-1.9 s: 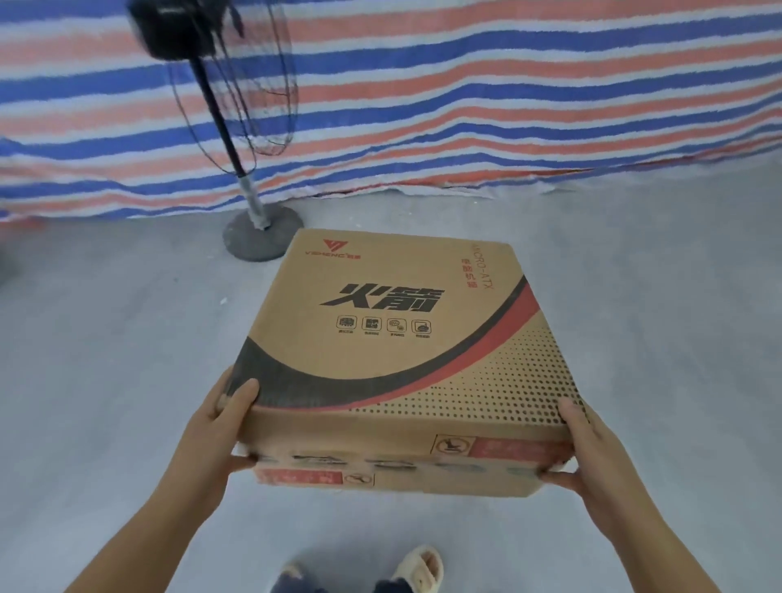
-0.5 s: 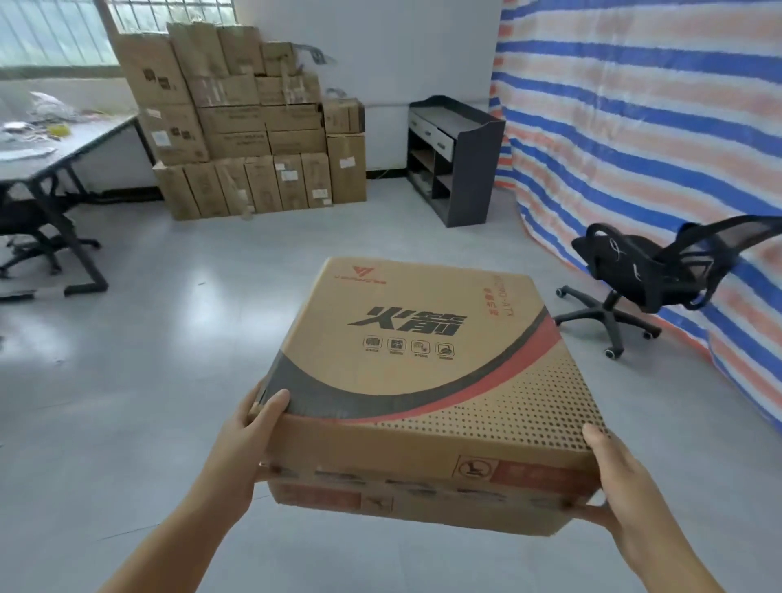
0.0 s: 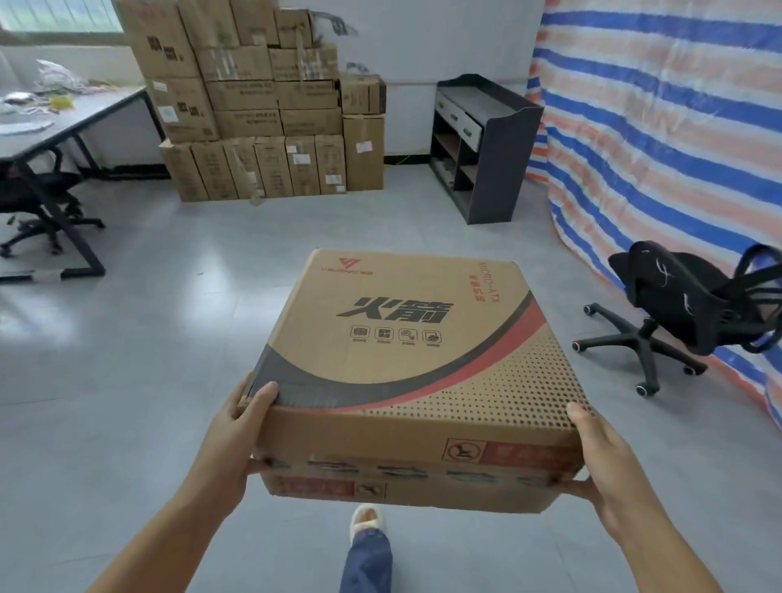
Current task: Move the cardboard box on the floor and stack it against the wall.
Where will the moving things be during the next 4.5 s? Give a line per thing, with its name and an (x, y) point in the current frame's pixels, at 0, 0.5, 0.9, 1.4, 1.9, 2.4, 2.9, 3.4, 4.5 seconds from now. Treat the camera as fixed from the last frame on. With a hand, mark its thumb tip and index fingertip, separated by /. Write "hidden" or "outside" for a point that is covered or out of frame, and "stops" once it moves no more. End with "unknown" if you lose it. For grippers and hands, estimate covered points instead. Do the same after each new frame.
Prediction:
cardboard box with red and black print: (413, 377) (428, 202) (450, 159) (448, 122) (416, 89) (407, 74) (394, 62) (377, 45) (363, 46)
left hand: (276, 376)/(280, 360) (347, 211)/(344, 208) (383, 174)/(380, 171) (396, 136)/(395, 135) (375, 99)/(369, 101) (374, 84)/(366, 87) (364, 70)/(359, 72) (351, 50)/(347, 51) (341, 53)/(340, 64)
right hand: (569, 394)/(553, 386) (524, 226)/(519, 229) (519, 174)/(515, 178) (499, 132)/(495, 137) (462, 100)/(459, 106) (441, 79)/(439, 85) (424, 67)/(424, 71) (406, 49)/(405, 52) (387, 50)/(387, 54)

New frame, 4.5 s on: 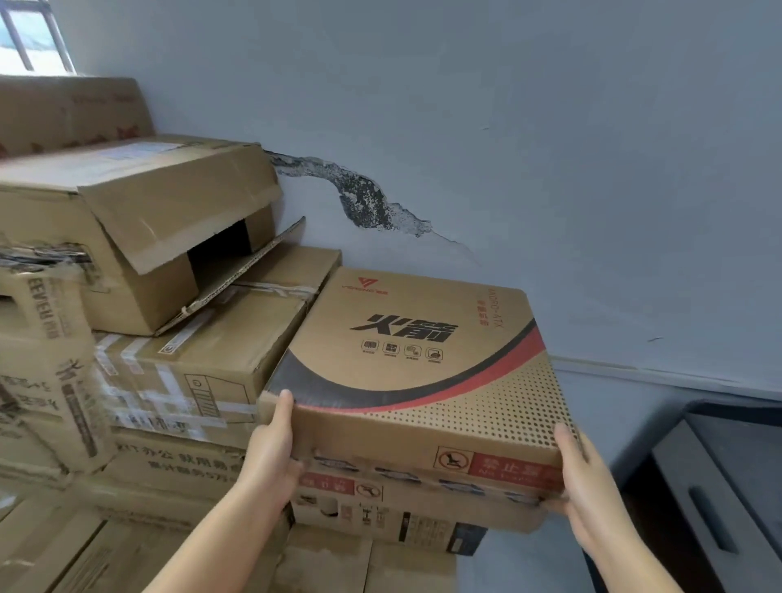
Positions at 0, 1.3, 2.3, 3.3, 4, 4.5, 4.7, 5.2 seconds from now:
cardboard box with red and black print: (415, 389) (413, 365) (413, 365) hidden hidden hidden hidden hidden
left hand: (288, 389)/(288, 414) outside/(298, 550) outside unknown
right hand: (555, 418)/(546, 408) outside unknown

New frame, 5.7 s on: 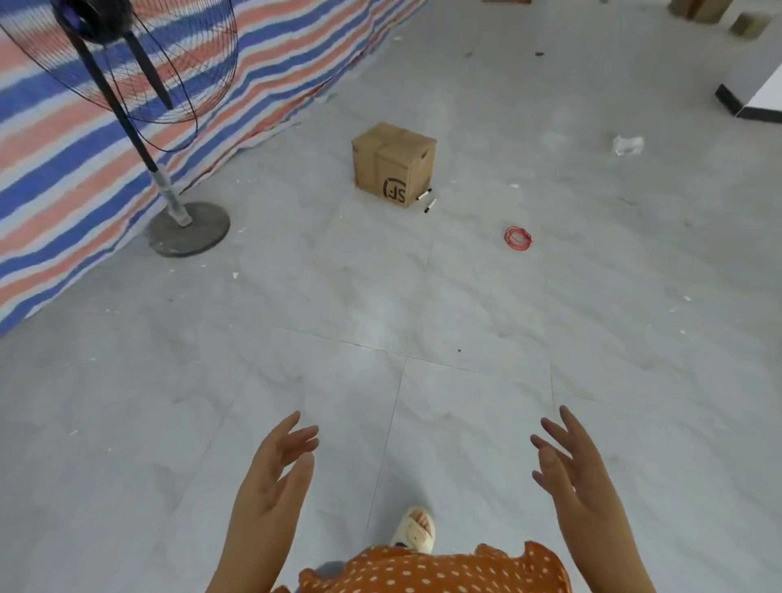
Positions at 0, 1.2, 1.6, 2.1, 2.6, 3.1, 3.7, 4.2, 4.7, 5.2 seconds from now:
plain brown taped cardboard box: (393, 164) (393, 164) (393, 164) (393, 164) (393, 164) (393, 164) (383, 135) (375, 69) (404, 70) (427, 102)
left hand: (317, 447)/(315, 410) (405, 80)/(401, 77) (430, 44)/(429, 37) (419, 20)/(413, 23) (408, 64)/(403, 63) (404, 151)/(399, 161) (389, 121)/(386, 130) (405, 40)/(400, 47) (463, 27)/(462, 28) (501, 53)/(499, 57)
right hand: (544, 435)/(556, 400) (511, 60)/(517, 88) (519, 49)/(522, 45) (492, 27)/(493, 24) (454, 40)/(451, 45) (428, 130)/(427, 131) (408, 98)/(405, 104) (411, 11)/(401, 27) (414, 6)/(408, 10) (419, 26)/(417, 29)

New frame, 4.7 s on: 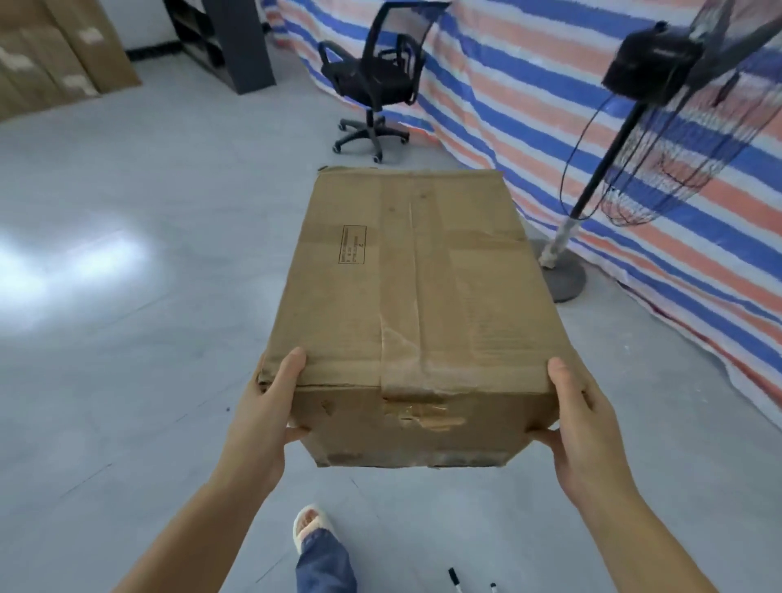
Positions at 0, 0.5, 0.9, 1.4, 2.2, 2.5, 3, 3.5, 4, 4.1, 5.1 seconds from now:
plain brown taped cardboard box: (413, 318) (227, 221) (213, 165) (208, 99) (159, 31) (144, 3) outside outside outside outside outside
left hand: (301, 345)/(302, 343) (88, 231)/(94, 233) (109, 158)/(115, 163) (140, 89)/(144, 92) (106, 15)/(110, 22) outside outside outside outside outside outside
right hand: (552, 355)/(546, 341) (304, 198)/(300, 196) (275, 128)/(278, 131) (259, 58)/(254, 60) (196, 0)/(194, 5) outside outside outside outside outside outside

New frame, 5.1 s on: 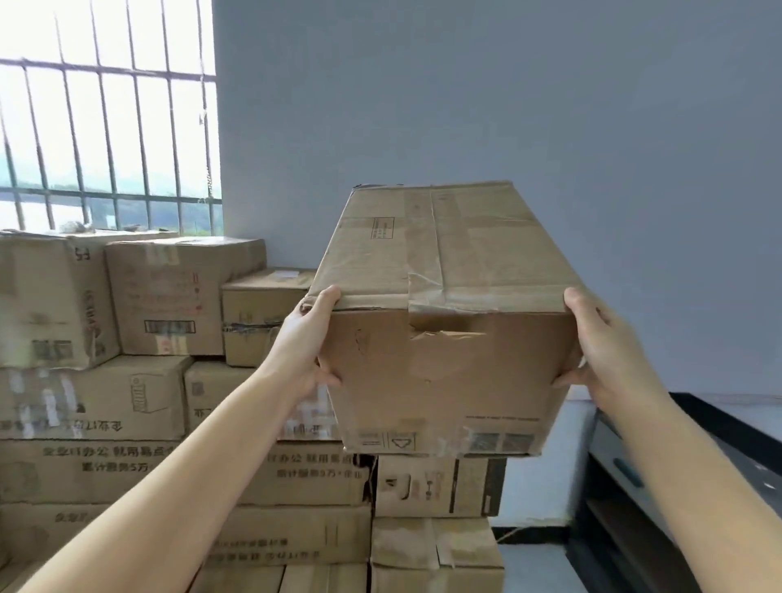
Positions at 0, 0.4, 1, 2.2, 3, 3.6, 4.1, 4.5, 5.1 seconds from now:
plain brown taped cardboard box: (440, 318) (420, 294) (402, 305) (396, 302) (396, 302) hidden hidden hidden hidden
left hand: (338, 283)/(340, 289) (361, 256)/(360, 259) (353, 317)/(340, 306) (326, 474)/(325, 440) (293, 530)/(316, 532) outside unknown
right hand: (566, 286)/(558, 284) (486, 261)/(482, 266) (447, 310)/(453, 308) (422, 458)/(427, 431) outside unknown

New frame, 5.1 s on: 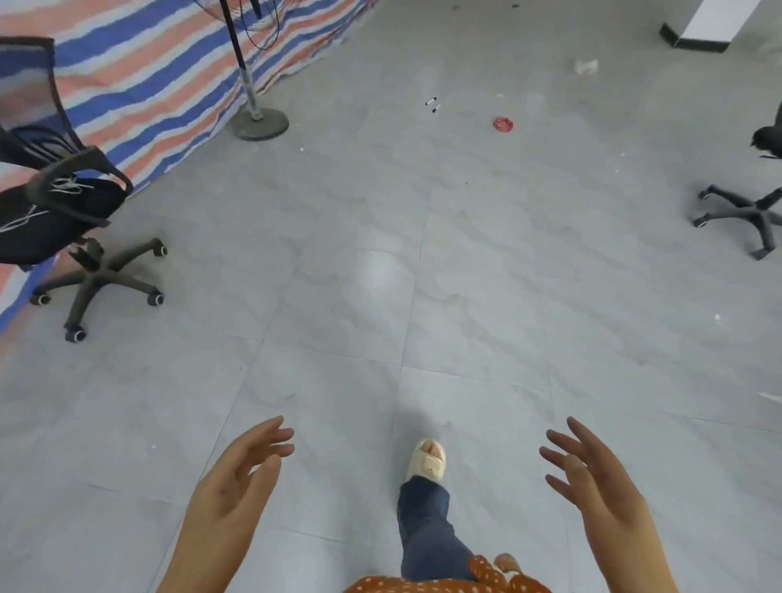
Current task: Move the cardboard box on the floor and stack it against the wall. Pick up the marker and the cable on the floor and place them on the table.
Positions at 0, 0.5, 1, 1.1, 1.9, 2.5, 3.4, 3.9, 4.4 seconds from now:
left hand: (274, 467)/(293, 427) (369, 216)/(378, 199) (408, 90)/(408, 88) (412, 62)/(414, 61) (482, 13)/(484, 5) outside outside outside (468, 96)/(469, 100)
right hand: (570, 461)/(562, 421) (539, 215)/(537, 196) (514, 109)/(518, 111) (516, 101)/(515, 86) (546, 32)/(546, 21) outside outside (506, 3)/outside (492, 99)/(495, 103)

